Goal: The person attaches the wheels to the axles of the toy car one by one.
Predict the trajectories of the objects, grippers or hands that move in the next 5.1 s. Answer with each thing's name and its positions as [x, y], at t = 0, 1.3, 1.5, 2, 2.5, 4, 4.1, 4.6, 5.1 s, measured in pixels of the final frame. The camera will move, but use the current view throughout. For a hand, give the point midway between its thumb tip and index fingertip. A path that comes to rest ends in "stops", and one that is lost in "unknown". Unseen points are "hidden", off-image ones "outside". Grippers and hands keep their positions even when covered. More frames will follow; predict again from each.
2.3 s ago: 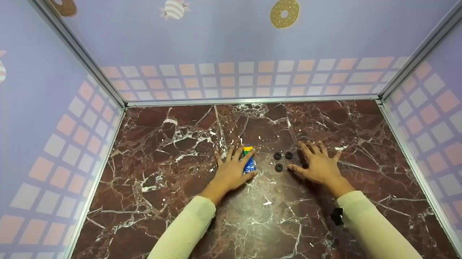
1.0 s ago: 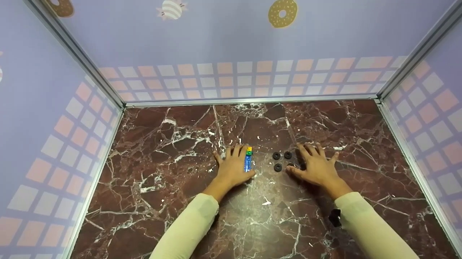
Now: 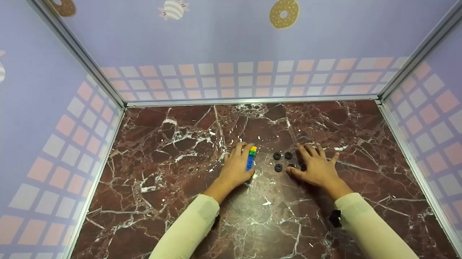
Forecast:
small black toy wheel: [278, 167] [278, 167] [278, 167] [278, 168] [278, 168] [271, 155] [269, 154] [265, 151] [262, 151]
right hand: [290, 152] [282, 154] [278, 157] [273, 165] [273, 164] [267, 153] [266, 152] [261, 149] [257, 149]

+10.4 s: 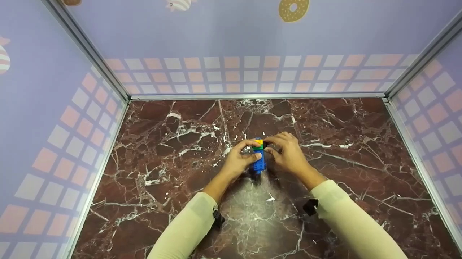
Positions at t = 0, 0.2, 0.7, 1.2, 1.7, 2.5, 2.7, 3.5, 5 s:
small black toy wheel: hidden hidden hidden hidden hidden hidden hidden [295, 163] [286, 160]
right hand: [262, 142] [263, 141] [263, 142] [264, 143] [264, 142] [265, 144] [270, 147] [285, 157] [280, 158]

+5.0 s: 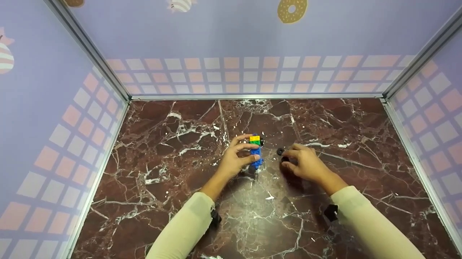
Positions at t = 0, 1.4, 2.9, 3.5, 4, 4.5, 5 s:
small black toy wheel: [285, 159] [268, 158] [267, 159] stops
right hand: [279, 157] [264, 156] stops

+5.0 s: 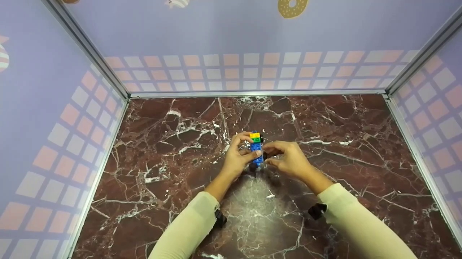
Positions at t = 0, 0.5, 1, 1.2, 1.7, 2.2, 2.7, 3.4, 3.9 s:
blue toy car with green and yellow bricks: [256, 148] [256, 148] [256, 149] [256, 149] [255, 149] [260, 152] [263, 157] stops
small black toy wheel: [265, 155] [264, 156] [264, 157] [264, 158] [263, 158] [267, 162] [269, 168] hidden hidden
left hand: [254, 144] [254, 145] [255, 146] [256, 147] [256, 147] [261, 152] [263, 156] [257, 150] [254, 147]
right hand: [261, 153] [261, 153] [261, 155] [261, 156] [262, 152] [263, 138] [260, 136] [262, 136] [267, 140]

